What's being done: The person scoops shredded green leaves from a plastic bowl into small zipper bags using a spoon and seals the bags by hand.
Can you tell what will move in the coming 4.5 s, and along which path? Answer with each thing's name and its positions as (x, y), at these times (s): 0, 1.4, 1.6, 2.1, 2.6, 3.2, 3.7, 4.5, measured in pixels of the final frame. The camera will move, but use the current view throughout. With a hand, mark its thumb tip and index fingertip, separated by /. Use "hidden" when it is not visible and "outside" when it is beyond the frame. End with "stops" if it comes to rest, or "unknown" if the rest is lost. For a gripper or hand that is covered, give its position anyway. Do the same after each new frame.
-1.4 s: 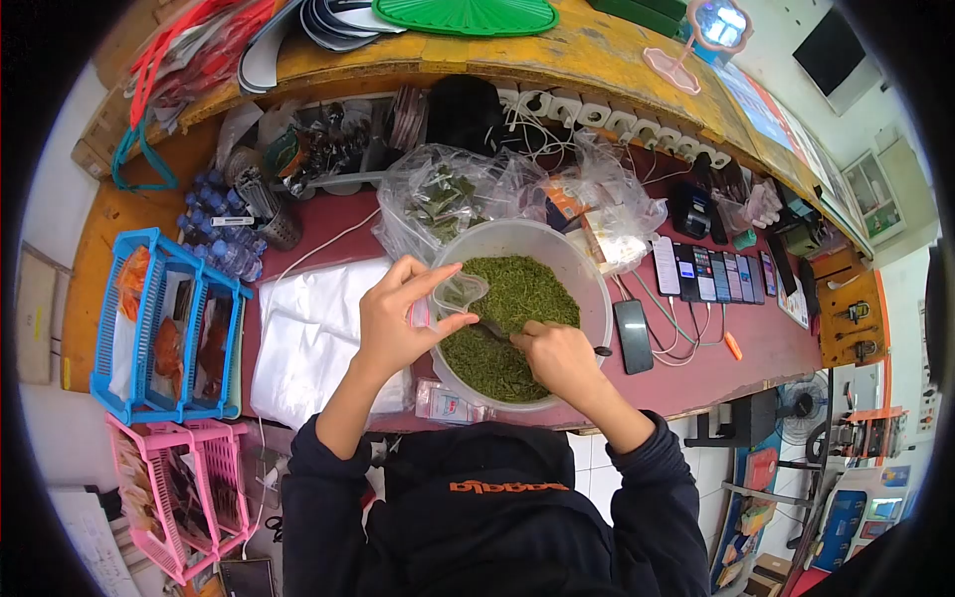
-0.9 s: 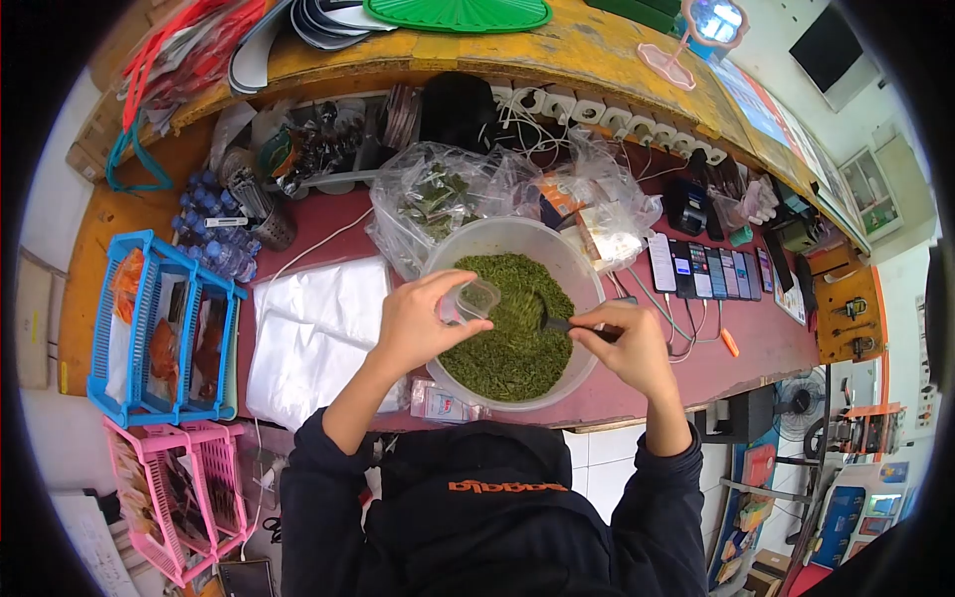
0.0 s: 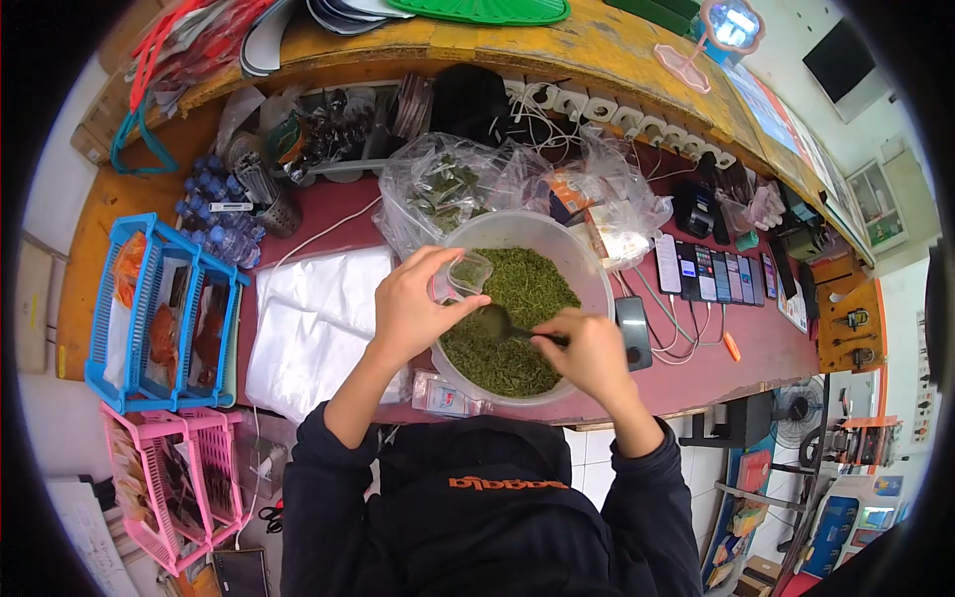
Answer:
black long-handled spoon: (543, 336) (533, 321) (533, 321) (533, 321) (533, 321) (533, 321) (533, 321) (569, 336)
small clear zipper bag: (466, 276) (521, 342) (518, 339) hidden hidden hidden hidden hidden
small clear zipper bag: hidden hidden hidden (514, 304) (527, 327) (527, 332) (501, 303) (462, 284)
left hand: (484, 302)/(459, 252) (527, 333)/(527, 329) (505, 321)/(504, 315) (535, 282)/(546, 271) (537, 332)/(532, 333) (526, 338)/(509, 326) (508, 321)/(500, 280) (476, 313)/(457, 255)
right hand: (543, 340)/(543, 333) (531, 336)/(538, 334) (544, 343)/(550, 343) (541, 309)/(557, 312) (549, 333)/(556, 335) (560, 337)/(574, 350) (552, 316)/(561, 302) (573, 340)/(576, 335)

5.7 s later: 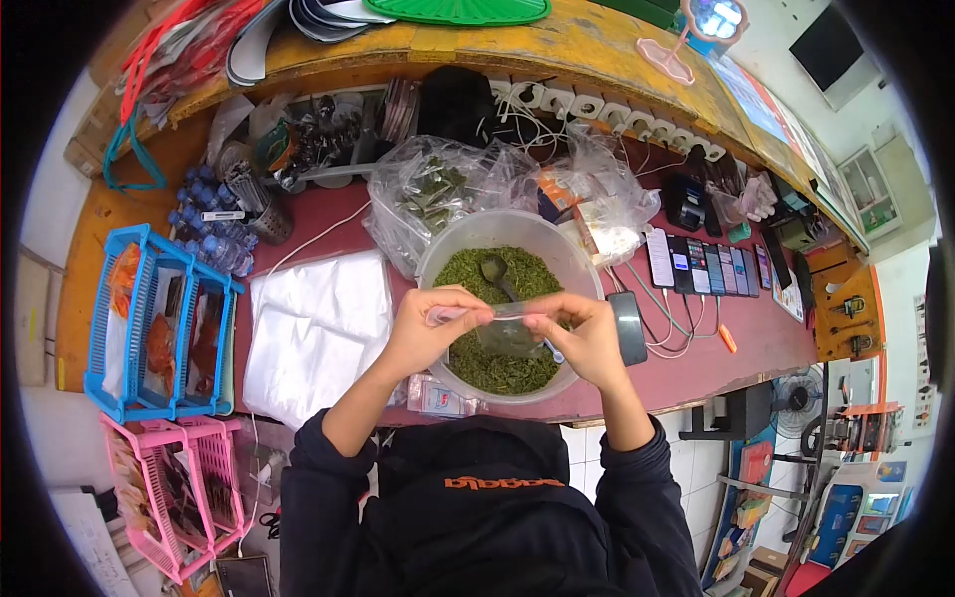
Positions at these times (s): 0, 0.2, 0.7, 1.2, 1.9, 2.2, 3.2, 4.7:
black long-handled spoon: (516, 300) (516, 300) (516, 300) (516, 300) (516, 300) (516, 300) (516, 300) (582, 307)
small clear zipper bag: (507, 330) (512, 330) (511, 338) (439, 201) hidden hidden hidden hidden
small clear zipper bag: hidden hidden hidden hidden (511, 304) (506, 327) (497, 299) (501, 306)
left hand: (485, 319)/(488, 313) (487, 326)/(490, 322) (492, 321)/(492, 317) (425, 170)/(421, 160) (499, 304)/(497, 302) (529, 339)/(521, 337) (508, 325)/(503, 281) (512, 333)/(499, 281)
right hand: (526, 319)/(527, 315) (533, 329)/(533, 329) (522, 334)/(528, 334) (573, 323)/(577, 324) (544, 317)/(550, 316) (528, 340)/(539, 357) (539, 288)/(548, 273) (597, 318)/(602, 312)

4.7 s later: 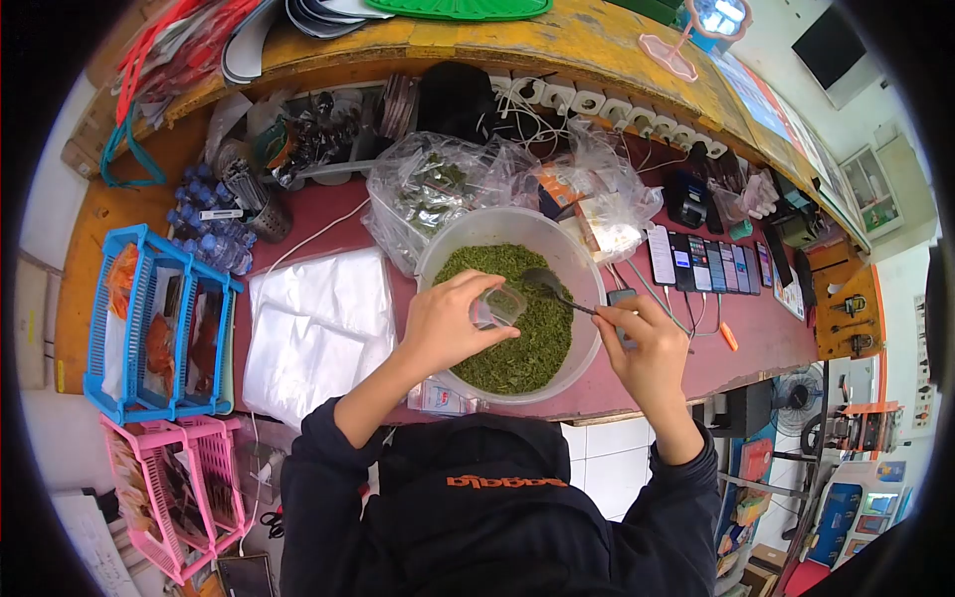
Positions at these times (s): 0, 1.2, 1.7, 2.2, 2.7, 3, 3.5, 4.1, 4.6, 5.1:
black long-handled spoon: (585, 309) (526, 305) (526, 305) (526, 305) (526, 305) (526, 305) (526, 305) (548, 294) (561, 339) (581, 312)
small clear zipper bag: (501, 306) (513, 351) (448, 182) hidden hidden hidden hidden hidden hidden hidden
small clear zipper bag: hidden hidden hidden (514, 305) (519, 342) (518, 327) (524, 336) (436, 284) (455, 280) (502, 307)
left hand: (513, 333)/(500, 280) (510, 332)/(511, 325) (436, 166)/(423, 149) (506, 291)/(526, 284) (532, 348)/(522, 351) (517, 347)/(498, 345) (528, 354)/(528, 303) (455, 311)/(430, 245) (472, 312)/(453, 248) (516, 335)/(501, 278)
right hand: (600, 319)/(604, 313) (524, 334)/(528, 333) (566, 323)/(567, 323) (551, 297)/(553, 293) (537, 344)/(547, 361) (550, 328)/(559, 335) (530, 336)/(529, 315) (555, 302)/(555, 306) (571, 346)/(569, 338) (599, 325)/(595, 313)

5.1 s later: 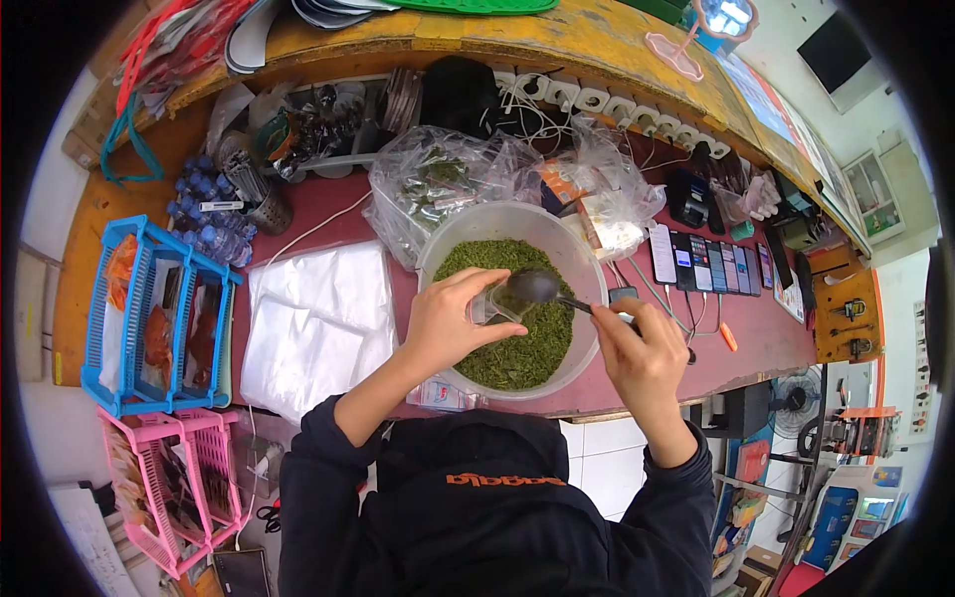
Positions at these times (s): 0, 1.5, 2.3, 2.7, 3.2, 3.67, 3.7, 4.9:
black long-handled spoon: (585, 307) (529, 307) (529, 307) (529, 307) (529, 307) (528, 320) (528, 328) (592, 346)
small clear zipper bag: (504, 301) (440, 185) hidden hidden hidden hidden hidden hidden
small clear zipper bag: hidden hidden (512, 318) (521, 317) (505, 304) (447, 277) (449, 276) (503, 294)
left hand: (518, 330)/(503, 273) (423, 153)/(420, 145) (533, 347)/(519, 342) (517, 333)/(497, 320) (511, 331)/(514, 290) (460, 309)/(438, 241) (461, 309)/(438, 241) (512, 318)/(494, 266)
right hand: (602, 321)/(599, 309) (569, 320)/(570, 324) (524, 344)/(543, 353) (547, 329)/(565, 337) (536, 300)/(543, 282) (530, 323)/(524, 322) (528, 332)/(521, 329) (566, 329)/(569, 309)

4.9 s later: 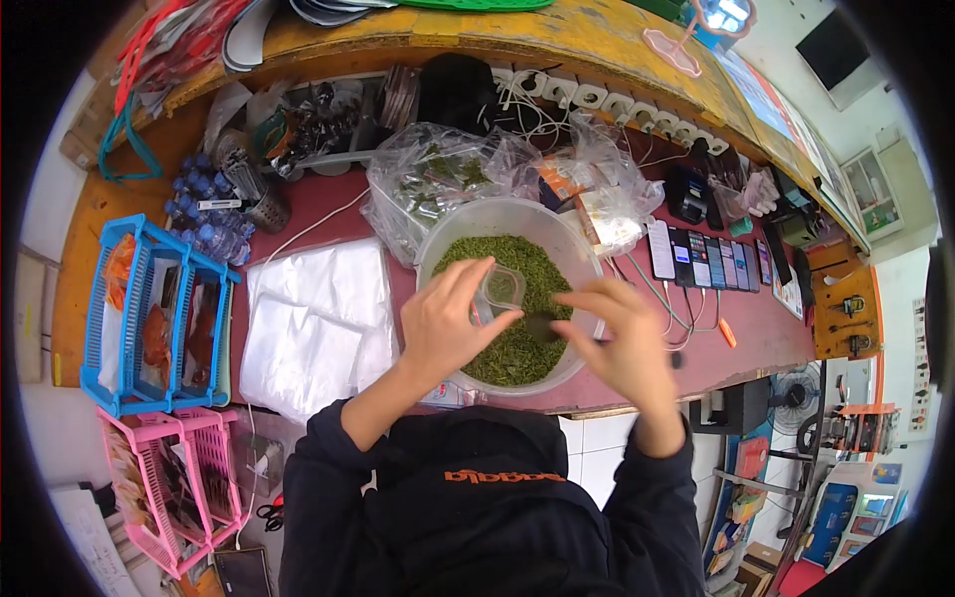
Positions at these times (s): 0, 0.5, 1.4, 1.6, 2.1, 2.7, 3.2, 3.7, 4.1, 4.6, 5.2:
black long-handled spoon: (591, 340) (528, 304) (528, 304) (528, 304) (528, 304) (528, 304) (519, 296) (523, 334) (572, 302) (530, 338) (577, 302)
small clear zipper bag: (501, 290) (506, 319) hidden hidden hidden hidden hidden hidden hidden hidden hidden
small clear zipper bag: hidden hidden hidden (512, 287) (521, 336) (518, 316) (464, 280) (439, 266) (477, 286) (452, 253) (496, 290)
left hand: (511, 314)/(492, 262) (492, 301)/(497, 294) (517, 268)/(522, 227) (519, 291)/(521, 256) (520, 343)/(504, 346) (498, 312)/(496, 285) (476, 309)/(470, 246) (454, 303)/(437, 227) (488, 321)/(479, 256) (468, 284)/(446, 217) (516, 324)/(498, 261)
right hand: (564, 324)/(568, 304) (535, 312)/(534, 313) (536, 299)/(542, 277) (536, 301)/(541, 295) (521, 337)/(535, 358) (550, 340)/(540, 313) (516, 301)/(521, 302) (515, 334)/(505, 319) (576, 318)/(566, 298) (512, 338)/(510, 330) (578, 311)/(568, 291)

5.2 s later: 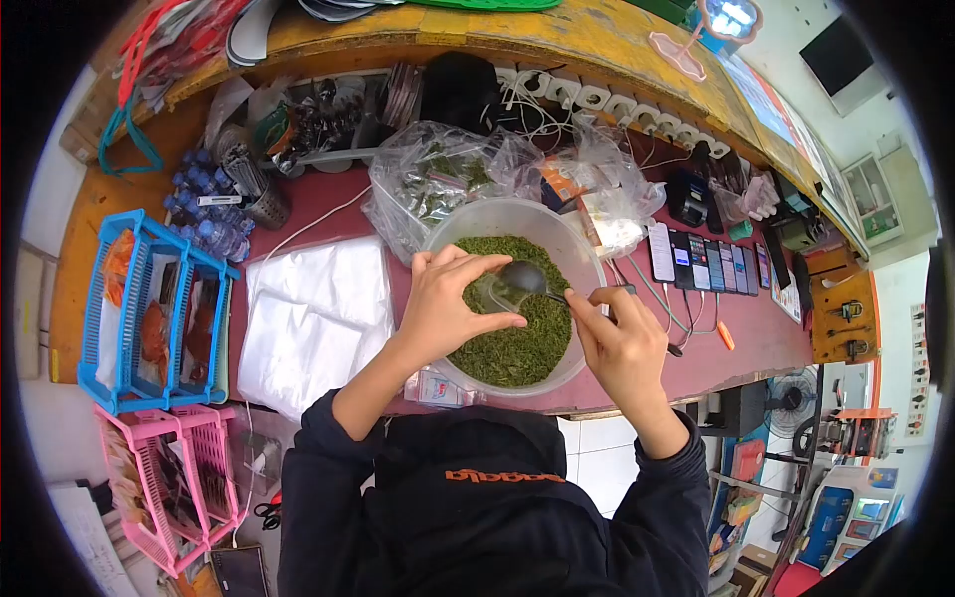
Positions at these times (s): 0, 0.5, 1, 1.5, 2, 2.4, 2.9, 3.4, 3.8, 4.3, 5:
black long-handled spoon: (579, 304) (575, 334) (559, 327) (545, 322) stops
small clear zipper bag: (500, 291) (511, 293) (525, 312) (523, 324) (434, 166) hidden hidden hidden hidden hidden hidden
bunch of empty zipper bags: hidden hidden hidden hidden hidden hidden hidden hidden hidden (484, 396) (444, 445)
left hand: (519, 325)/(502, 262) (524, 317)/(502, 259) (500, 301)/(503, 295) (512, 312)/(505, 312) (405, 136)/(396, 141) (446, 400)/(439, 371) (465, 407)/(458, 364) (470, 406)/(460, 363) (468, 407)/(455, 365) (458, 405)/(442, 368) (451, 416)/(479, 414)
right hand: (581, 313)/(572, 293) (525, 320)/(523, 301) (547, 309)/(547, 306) (522, 320)/(529, 318) (561, 366)/(561, 375) (487, 394)/(486, 379) (482, 388)/(476, 385) (471, 393)/(475, 377) (466, 390)/(474, 375) (499, 393)/(506, 382) (458, 474)/(456, 460)

